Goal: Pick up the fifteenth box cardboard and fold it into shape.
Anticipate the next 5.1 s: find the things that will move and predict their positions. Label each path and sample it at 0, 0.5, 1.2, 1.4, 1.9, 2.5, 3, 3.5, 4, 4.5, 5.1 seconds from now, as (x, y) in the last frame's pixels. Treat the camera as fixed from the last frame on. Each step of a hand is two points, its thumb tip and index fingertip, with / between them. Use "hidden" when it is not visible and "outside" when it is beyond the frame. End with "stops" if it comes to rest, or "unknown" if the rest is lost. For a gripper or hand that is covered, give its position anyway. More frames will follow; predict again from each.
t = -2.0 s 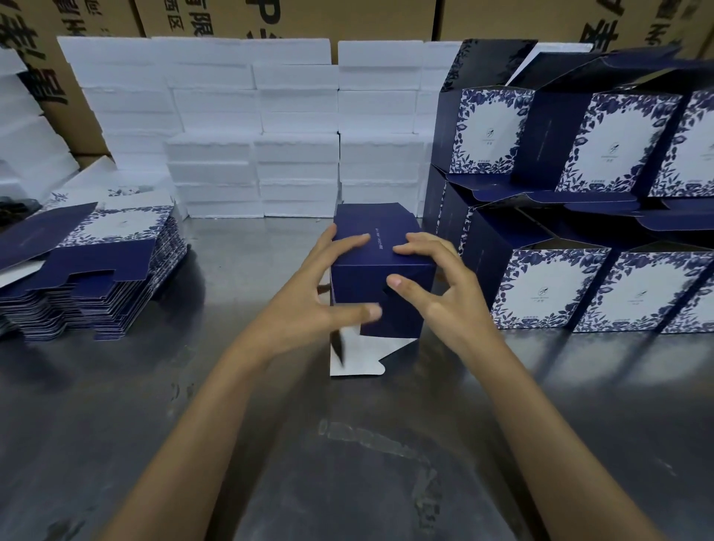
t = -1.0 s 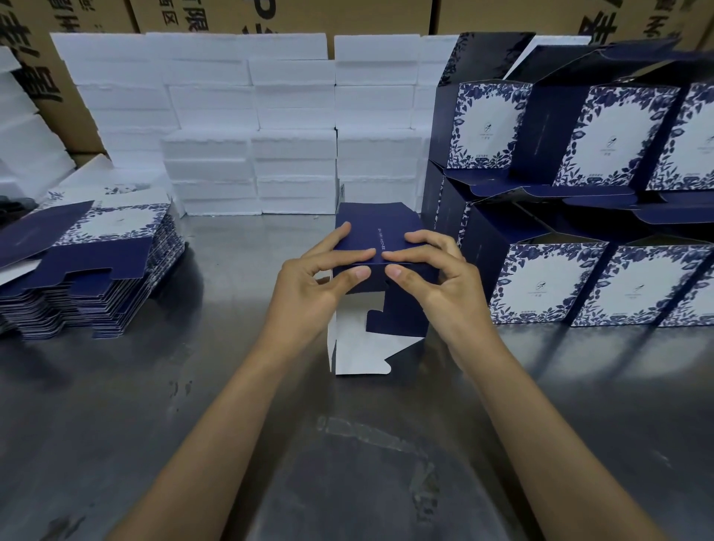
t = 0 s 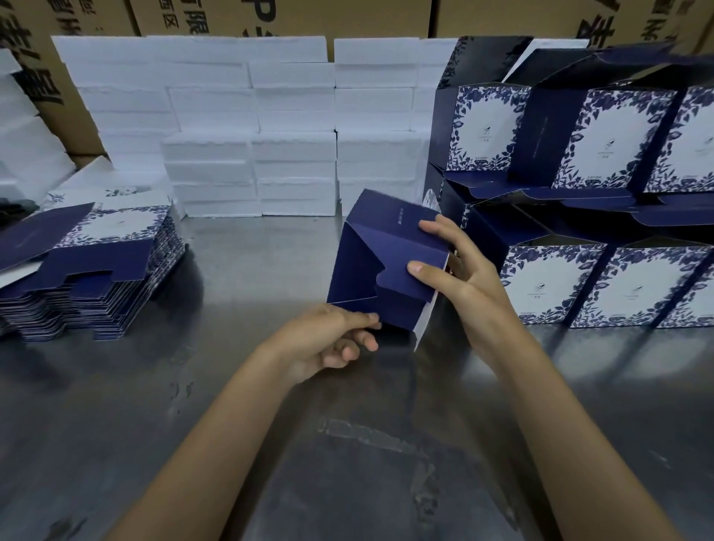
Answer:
navy and white floral cardboard box: (388, 263) (384, 275) (385, 280) (385, 282) (384, 280) (379, 268) (374, 264) (380, 267) (388, 268) (380, 242) (376, 281)
left hand: (377, 317)/(378, 331) (317, 244)/(317, 236) (373, 275)/(375, 255) (367, 273)/(373, 254) (355, 271)/(369, 256) (391, 326)/(372, 272) (377, 300)/(355, 227) (360, 306)/(336, 229) (374, 308)/(345, 228) (360, 261)/(296, 225) (316, 223)/(342, 229)
right hand: (408, 269)/(416, 228) (404, 282)/(398, 244) (387, 277)/(391, 258) (393, 278)/(392, 256) (403, 276)/(399, 257) (418, 268)/(412, 242) (375, 312)/(396, 254) (381, 286)/(399, 262) (388, 281)/(407, 266) (427, 259)/(408, 253) (418, 242)/(421, 226)

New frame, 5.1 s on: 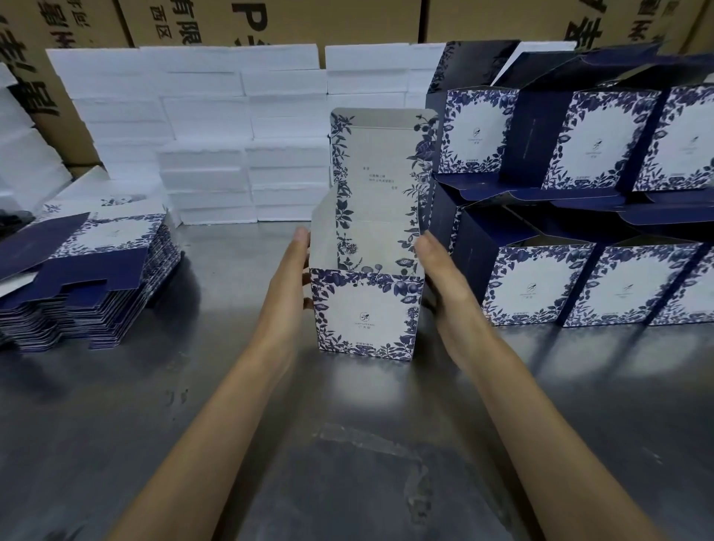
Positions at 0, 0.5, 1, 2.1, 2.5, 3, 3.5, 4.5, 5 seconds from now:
navy and white floral cardboard box: (368, 284) (381, 290) (384, 293) (384, 293) (384, 298) (385, 301) (385, 303) (383, 311) (389, 312)
left hand: (306, 228)/(333, 234) (344, 244)/(323, 279) (337, 241)/(325, 260) (349, 250)/(344, 228) (344, 257)/(337, 234) (340, 262)/(333, 235) (342, 264)/(338, 236) (344, 249)/(342, 241) (371, 236)/(372, 241)
right hand: (407, 246)/(412, 229) (392, 272)/(403, 234) (398, 272)/(405, 238) (427, 233)/(432, 282) (417, 265)/(465, 278) (411, 253)/(459, 263) (414, 234)/(445, 248) (421, 242)/(404, 233) (382, 237)/(387, 243)

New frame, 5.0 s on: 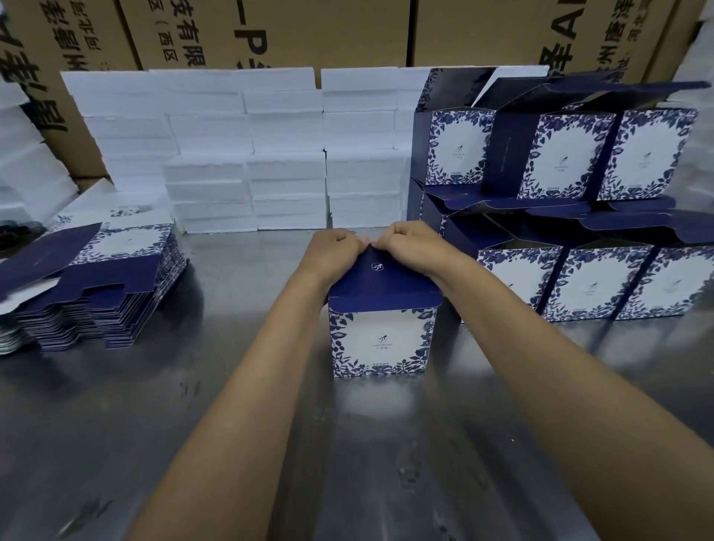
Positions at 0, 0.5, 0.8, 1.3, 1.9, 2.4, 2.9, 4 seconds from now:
navy and white floral cardboard box: (382, 310) (382, 310) (383, 310) (382, 309) (383, 311) (390, 305) (390, 300) (488, 153)
left hand: (365, 242)/(366, 246) (351, 236)/(343, 252) (341, 234)/(350, 254) (355, 231)/(357, 230) (373, 304)/(374, 286) (361, 303)/(365, 275) (354, 296)/(356, 267) (464, 163)/(444, 113)
right hand: (375, 243)/(379, 248) (394, 243)/(388, 246) (405, 242)/(411, 247) (386, 229)/(387, 237) (386, 300)/(386, 288) (408, 296)/(406, 272) (422, 292)/(422, 263) (512, 126)/(537, 115)

